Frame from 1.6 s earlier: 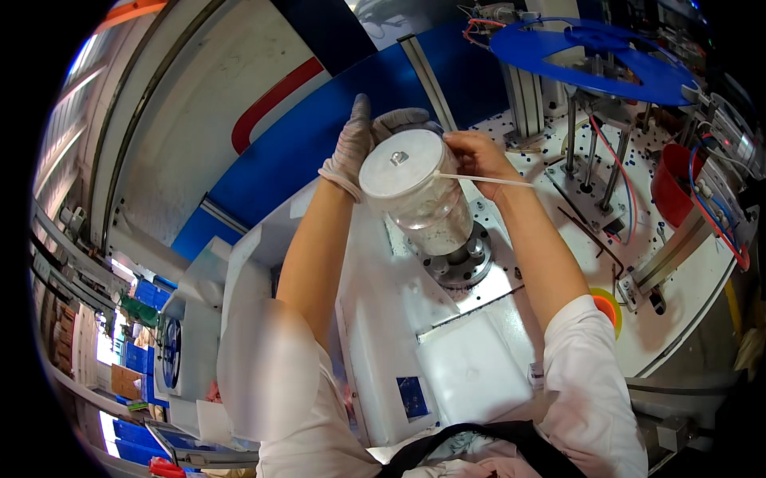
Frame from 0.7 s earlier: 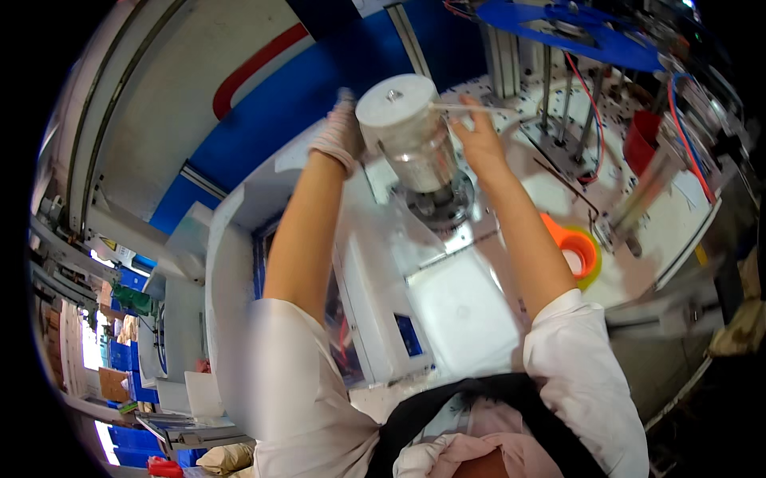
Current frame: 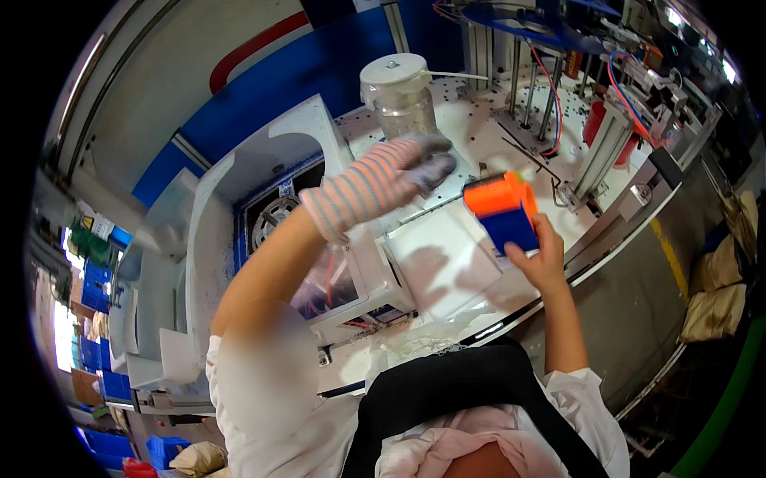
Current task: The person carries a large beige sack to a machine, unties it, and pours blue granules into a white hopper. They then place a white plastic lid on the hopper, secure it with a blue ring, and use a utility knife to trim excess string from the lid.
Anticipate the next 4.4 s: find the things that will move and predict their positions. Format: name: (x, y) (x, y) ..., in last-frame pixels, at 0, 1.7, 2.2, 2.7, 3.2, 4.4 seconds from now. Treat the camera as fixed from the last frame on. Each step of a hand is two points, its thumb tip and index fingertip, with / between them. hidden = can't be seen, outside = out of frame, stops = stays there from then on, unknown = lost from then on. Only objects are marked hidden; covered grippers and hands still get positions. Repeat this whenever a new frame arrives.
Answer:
orange and blue tape dispenser: (503, 212) (532, 208) stops
left hand: (452, 161)/(450, 154) (424, 107)/(422, 115) (328, 164)/(322, 159) (489, 381)/(504, 348) (484, 365)/(499, 335) (375, 147)/(380, 146)
right hand: (508, 243)/(524, 218) (513, 221)/(488, 150) (537, 220)/(555, 155) (572, 434)/(578, 441) (576, 440)/(585, 455) (536, 277)/(556, 213)

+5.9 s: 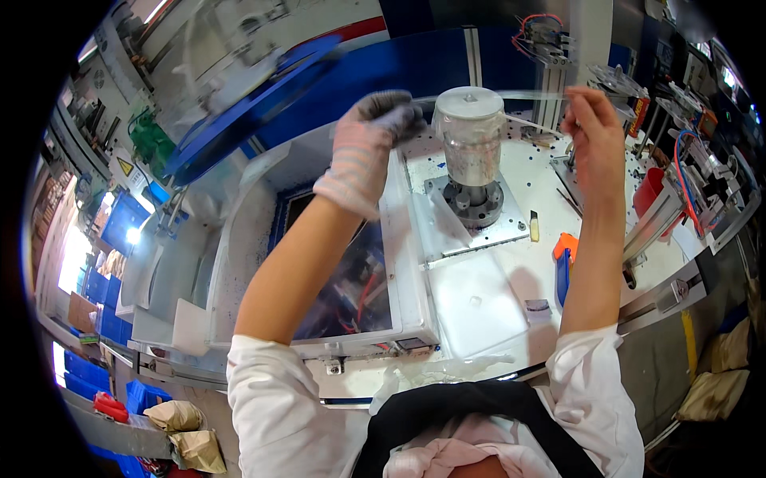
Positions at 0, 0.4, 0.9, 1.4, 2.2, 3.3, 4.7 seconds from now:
strip of clear tape: (497, 96) (450, 69) (442, 96) (429, 109) (471, 137) (469, 148) hidden
left hand: (410, 113)/(407, 100) (400, 83)/(401, 80) (403, 102)/(400, 105) (403, 115)/(395, 117) (443, 123)/(439, 121) (475, 125)/(422, 107) (365, 413)/(365, 375)
right hand: (570, 102)/(565, 90) (510, 60)/(508, 60) (498, 89)/(495, 89) (504, 101)/(502, 102) (502, 114)/(501, 113) (510, 166)/(537, 126) (460, 396)/(461, 366)

